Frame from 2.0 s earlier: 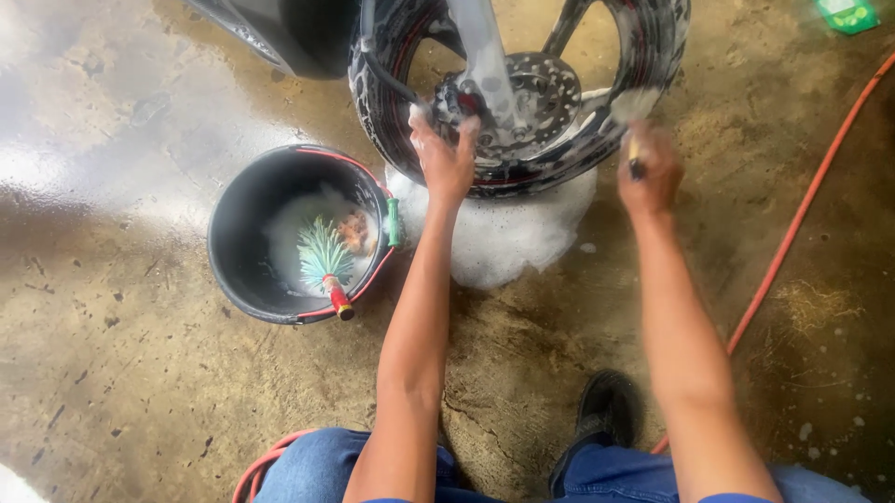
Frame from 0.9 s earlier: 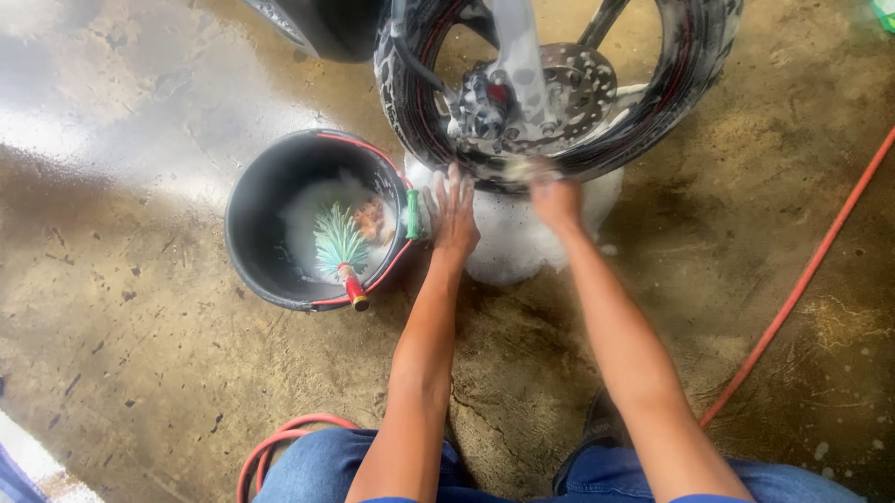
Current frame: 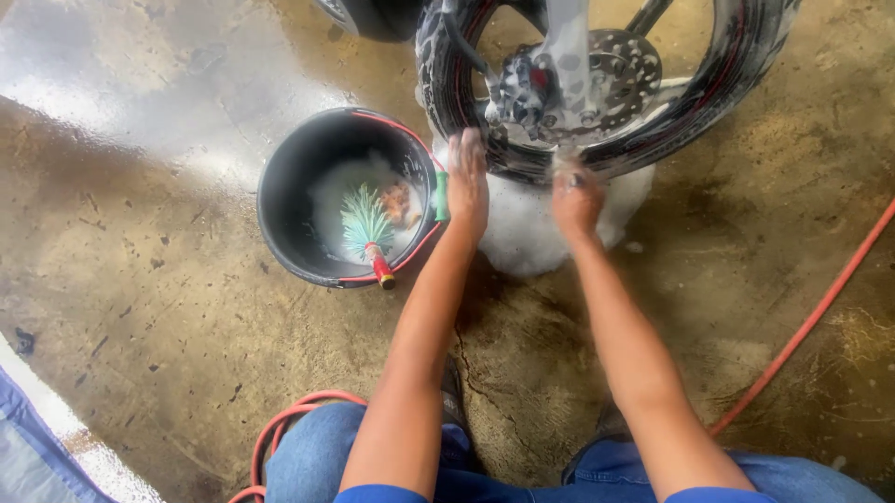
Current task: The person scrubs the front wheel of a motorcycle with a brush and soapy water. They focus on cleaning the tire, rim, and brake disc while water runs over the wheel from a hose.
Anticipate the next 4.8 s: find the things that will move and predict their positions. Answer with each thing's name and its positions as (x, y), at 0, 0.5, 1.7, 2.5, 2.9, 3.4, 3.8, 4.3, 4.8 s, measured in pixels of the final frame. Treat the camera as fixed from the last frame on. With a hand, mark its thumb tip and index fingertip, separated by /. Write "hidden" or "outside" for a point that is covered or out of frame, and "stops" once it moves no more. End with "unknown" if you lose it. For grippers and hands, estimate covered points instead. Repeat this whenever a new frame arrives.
small paintbrush with wooden black-tipped handle: (572, 170) (562, 173) (536, 174) (508, 171) (552, 134) (580, 117) (578, 127) (535, 122) (547, 88)
left hand: (466, 179)/(478, 142) (445, 115)/(479, 82) (469, 62)/(461, 6) (466, 130)/(464, 68) (497, 82)/(495, 75) (515, 87)/(508, 77) (514, 85)/(516, 59) (506, 67)/(525, 65) (494, 48)/(520, 76)
right hand: (552, 167)/(557, 170) (557, 174)/(560, 160) (528, 170)/(534, 151) (497, 174)/(491, 182) (536, 126)/(552, 108) (550, 112)/(556, 97) (555, 109)/(559, 103) (515, 105)/(516, 89) (520, 75)/(522, 62)

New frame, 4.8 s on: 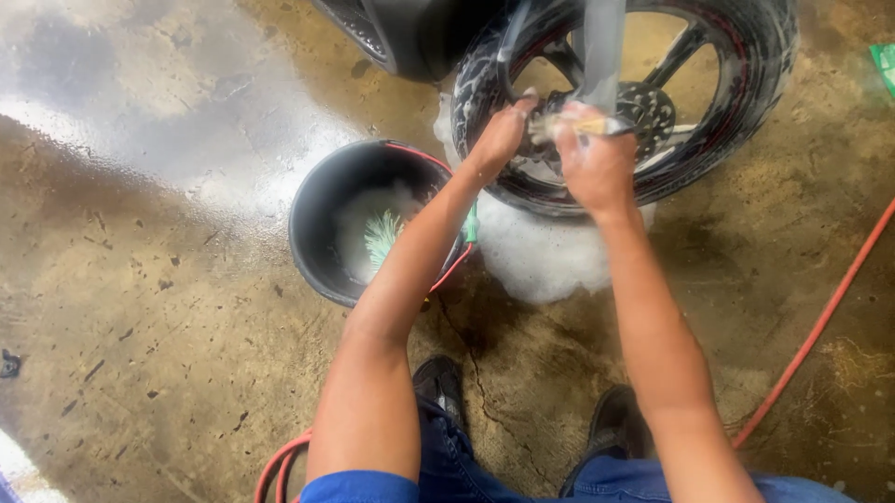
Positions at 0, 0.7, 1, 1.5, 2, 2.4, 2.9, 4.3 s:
small paintbrush with wooden black-tipped handle: (582, 127) (547, 97) (551, 93) (621, 97) (598, 121) (573, 88) (605, 108) (601, 138)
left hand: (529, 93)/(545, 119) (509, 70)/(537, 77) (511, 68)/(537, 81) (525, 73)/(537, 74) (535, 85)/(542, 92) (533, 80)/(547, 86) (537, 77)/(551, 88) (545, 111)/(546, 93)
right hand: (560, 115)/(559, 105) (545, 104)/(559, 124) (557, 119)/(553, 120) (600, 95)/(596, 93) (579, 143)/(586, 141) (563, 82)/(564, 79) (580, 103)/(583, 107) (585, 139)/(584, 134)

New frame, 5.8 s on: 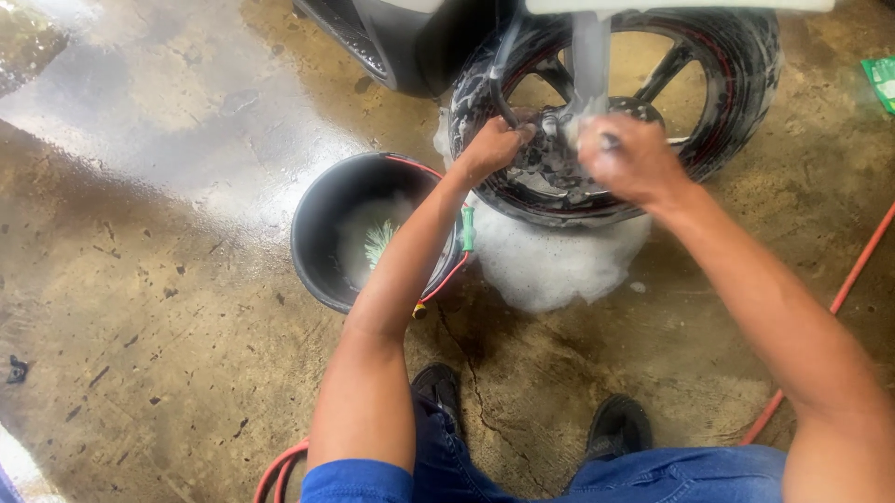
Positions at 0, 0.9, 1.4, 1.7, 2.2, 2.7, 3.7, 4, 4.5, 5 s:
small paintbrush with wooden black-tipped handle: (594, 136) (580, 123) (556, 127) (534, 125) (505, 144) (504, 140) (507, 138) (499, 142) (516, 151) (513, 153)
left hand: (533, 128)/(534, 112) (529, 128)/(528, 114) (511, 144)/(499, 145) (531, 143)/(539, 127) (512, 159)/(520, 141) (516, 158)/(519, 137) (516, 137)/(523, 130) (518, 153)/(529, 141) (510, 162)/(530, 146) (524, 163)/(528, 144)
right hand: (576, 141)/(583, 147) (560, 126)/(571, 129) (545, 127)/(545, 131) (536, 129)/(532, 132) (585, 144)/(600, 98) (577, 146)/(600, 103) (575, 136)/(597, 88) stops

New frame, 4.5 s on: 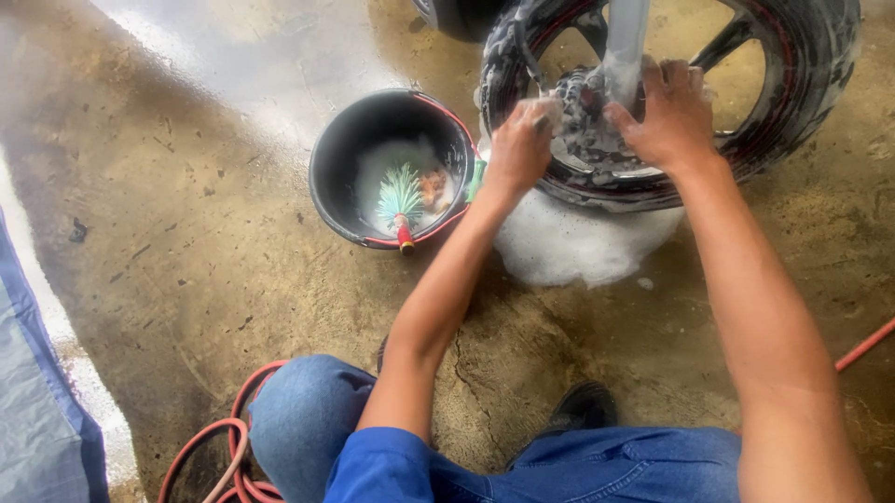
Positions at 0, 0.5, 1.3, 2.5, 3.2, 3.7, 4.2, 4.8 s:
small paintbrush with wooden black-tipped handle: (544, 117) (540, 119) (536, 88) (581, 69) (544, 107) (524, 114) (522, 106) (507, 114)
left hand: (537, 129)/(559, 114) (550, 132)/(558, 112) (548, 98)/(551, 78) (577, 83)/(578, 77) (550, 104)/(555, 107) (526, 125)/(528, 122) (533, 120)/(535, 111) (537, 109)/(537, 111)
right hand: (611, 107)/(644, 57) (617, 107)/(652, 57) (620, 111)/(656, 65) (622, 115)/(665, 66) (622, 117)/(663, 67) (625, 118)/(667, 69) (625, 117)/(666, 66) (619, 122)/(663, 75)

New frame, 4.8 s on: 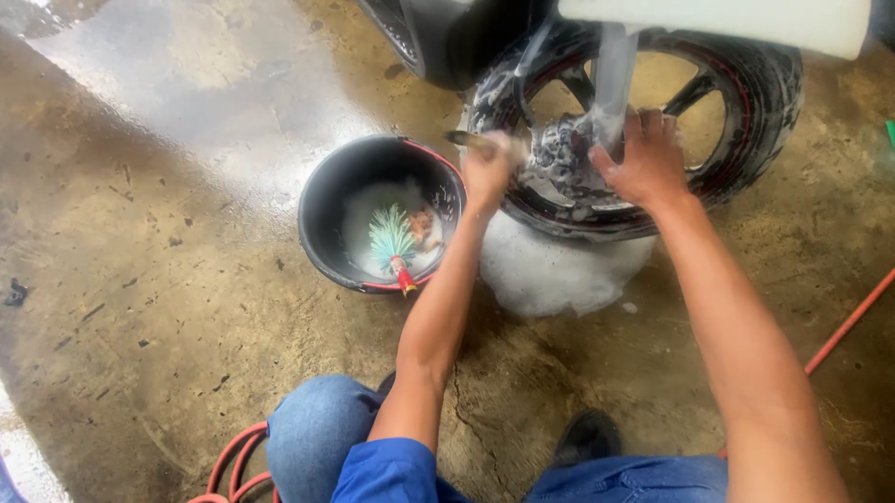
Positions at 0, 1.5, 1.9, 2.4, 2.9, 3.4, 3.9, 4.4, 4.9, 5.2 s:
small paintbrush with wooden black-tipped handle: (488, 145) (491, 144) (492, 140) (509, 158) (561, 121) (557, 113) (564, 101) (554, 114) (561, 136) (576, 137)
left hand: (517, 141)/(515, 143) (517, 139)/(514, 145) (511, 140)/(509, 144) (517, 158)/(513, 153) (557, 124)/(561, 102) (561, 125)/(557, 113) (573, 126)/(566, 117) (571, 119)/(557, 137) (572, 140)/(571, 143) (578, 140)/(580, 133)

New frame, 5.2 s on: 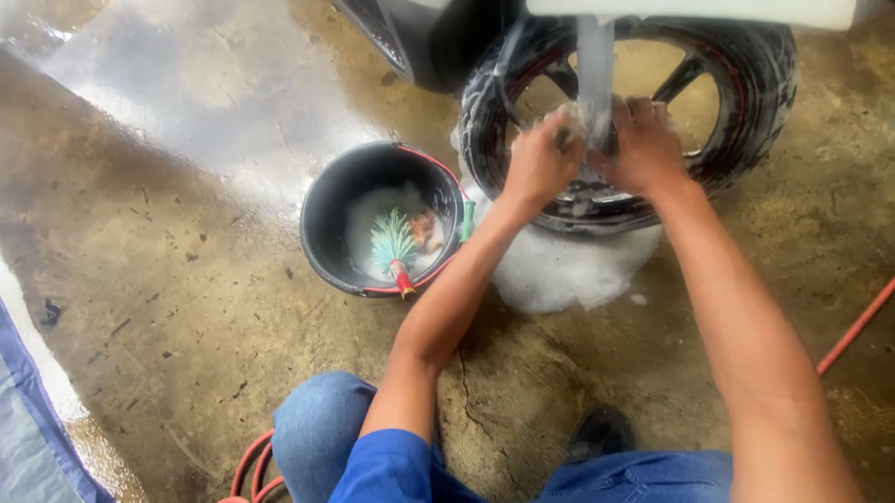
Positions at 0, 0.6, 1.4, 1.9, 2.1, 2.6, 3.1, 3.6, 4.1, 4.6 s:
small paintbrush with wooden black-tipped handle: (568, 131) (551, 94) (554, 122) (602, 129) (625, 114) (646, 137) (651, 159) (615, 141) (622, 136) (606, 152)
left hand: (570, 134)/(572, 127) (577, 105)/(569, 107) (567, 129)/(566, 117) (593, 133)/(602, 115) (574, 119)/(576, 103) (544, 133)/(537, 124) (543, 163)/(551, 119) (557, 160)/(557, 122) stops
right hand: (592, 154)/(614, 92) (594, 158)/(618, 98) (590, 155)/(618, 99) (589, 129)/(596, 102) (587, 115)/(598, 97) (620, 137)/(622, 140) (627, 160)/(617, 155) (611, 139)/(597, 121) (612, 124)/(599, 108) (599, 144)/(600, 125)

